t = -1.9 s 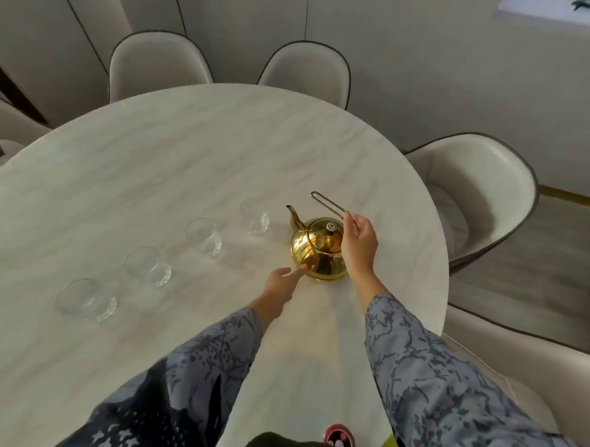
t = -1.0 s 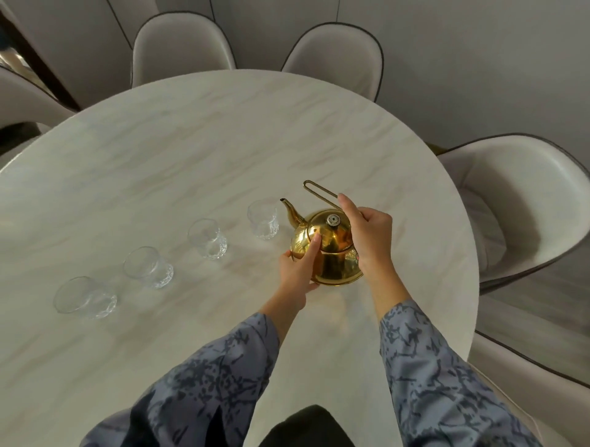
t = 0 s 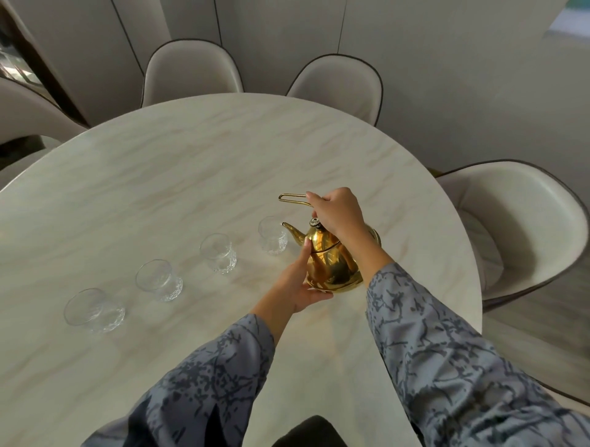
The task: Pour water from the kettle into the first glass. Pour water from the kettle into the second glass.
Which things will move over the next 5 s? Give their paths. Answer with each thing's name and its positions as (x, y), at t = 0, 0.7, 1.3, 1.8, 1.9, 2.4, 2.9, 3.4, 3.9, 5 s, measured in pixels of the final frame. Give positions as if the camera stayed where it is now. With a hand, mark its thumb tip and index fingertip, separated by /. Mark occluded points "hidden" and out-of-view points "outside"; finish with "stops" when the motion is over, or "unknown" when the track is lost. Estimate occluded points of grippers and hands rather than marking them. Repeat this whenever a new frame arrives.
golden kettle: (333, 259) (335, 260) (335, 259) (335, 255) (336, 254) (335, 254) (325, 263) (305, 265) (268, 281) (263, 279)
left hand: (315, 240)/(316, 264) (314, 238)/(318, 265) (313, 238)/(319, 264) (313, 234)/(323, 262) (313, 233)/(325, 260) (312, 233)/(324, 263) (307, 241)/(306, 264) (287, 236)/(288, 260) (245, 258)/(254, 283) (239, 258)/(253, 284)
right hand: (311, 191)/(313, 217) (304, 189)/(308, 212) (302, 187)/(307, 207) (300, 181)/(310, 195) (299, 180)/(310, 193) (297, 180)/(309, 192) (308, 194)/(314, 220) (294, 196)/(303, 229) (234, 210)/(248, 233) (220, 206)/(233, 217)

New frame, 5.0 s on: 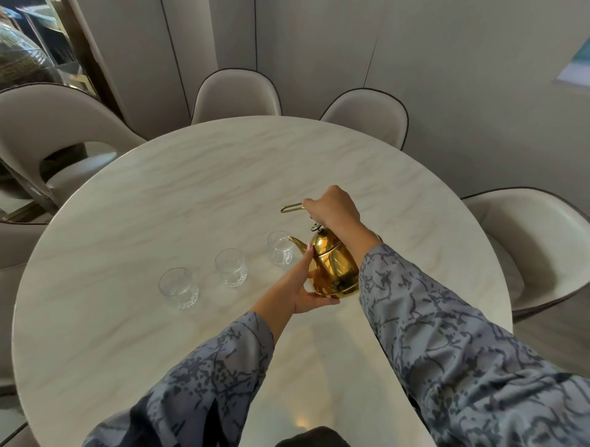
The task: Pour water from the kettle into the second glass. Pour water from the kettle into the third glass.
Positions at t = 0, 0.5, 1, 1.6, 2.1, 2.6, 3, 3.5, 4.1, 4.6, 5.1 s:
golden kettle: (337, 264) (340, 262) (340, 262) (330, 269) (323, 273) (301, 283) (283, 286) (276, 284) (280, 277) (284, 275) (281, 282)
left hand: (319, 244)/(323, 270) (323, 242)/(324, 267) (323, 242)/(326, 268) (314, 246)/(315, 276) (308, 249)/(306, 270) (283, 262)/(283, 284) (264, 266)/(271, 290) (256, 265)/(266, 283) (258, 259)/(271, 277) (261, 257)/(275, 277) (259, 263)/(269, 284)
right hand: (308, 201)/(314, 211) (308, 198)/(315, 207) (309, 197)/(317, 206) (306, 207)/(314, 222) (313, 212)/(318, 240) (278, 219)/(292, 245) (245, 226)/(258, 243) (236, 223)/(247, 234) (238, 217)/(249, 225) (243, 212)/(253, 220) (243, 221)/(253, 232)

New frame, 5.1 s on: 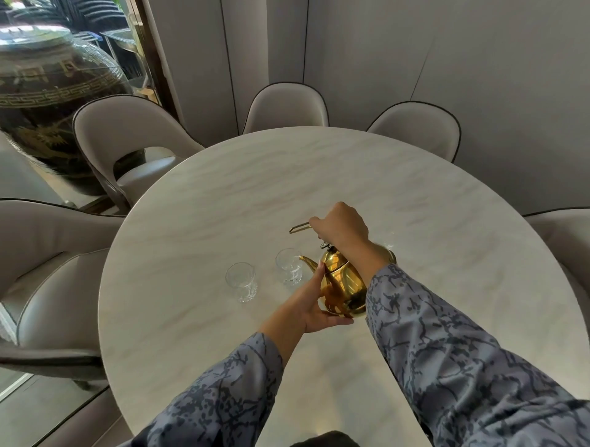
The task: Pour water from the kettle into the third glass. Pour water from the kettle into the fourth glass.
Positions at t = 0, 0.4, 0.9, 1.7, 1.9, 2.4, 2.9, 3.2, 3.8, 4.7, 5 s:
golden kettle: (348, 282) (344, 287) (334, 287) (300, 285) (302, 281) (305, 280) (306, 280) (308, 279) (302, 285) (309, 309) (345, 318)
left hand: (328, 262)/(333, 284) (326, 263)/(323, 287) (314, 264)/(316, 283) (279, 266)/(289, 283) (279, 263)/(291, 282) (279, 263)/(298, 286) (280, 263)/(299, 288) (281, 262)/(302, 287) (277, 268)/(296, 293) (292, 286)/(278, 305) (328, 297)/(301, 309)
right hand: (315, 221)/(324, 232) (317, 224)/(324, 244) (310, 220)/(316, 245) (253, 228)/(269, 241) (255, 225)/(269, 236) (254, 226)/(266, 236) (257, 226)/(267, 236) (257, 224)/(267, 235) (252, 231)/(264, 243) (297, 246)/(311, 275) (348, 261)/(363, 292)

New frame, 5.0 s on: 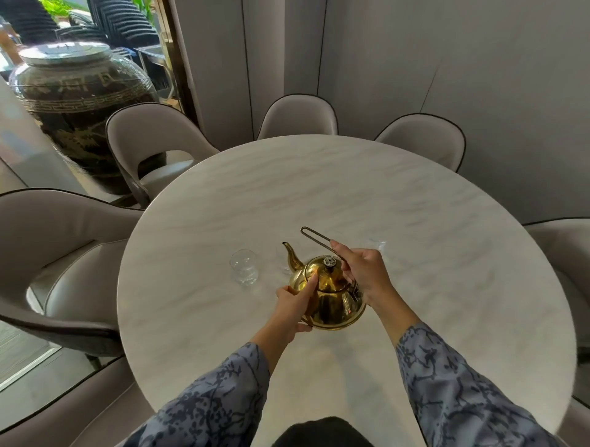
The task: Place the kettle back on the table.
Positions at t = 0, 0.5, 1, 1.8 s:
golden kettle: (329, 293) (409, 298) (444, 286) (442, 266)
left hand: (316, 276)/(294, 289) (398, 286)/(360, 288) (440, 278)/(414, 282) (439, 264)/(420, 267)
right hand: (332, 241)/(343, 267) (434, 258)/(439, 285) (472, 253)/(474, 277) (461, 237)/(462, 257)

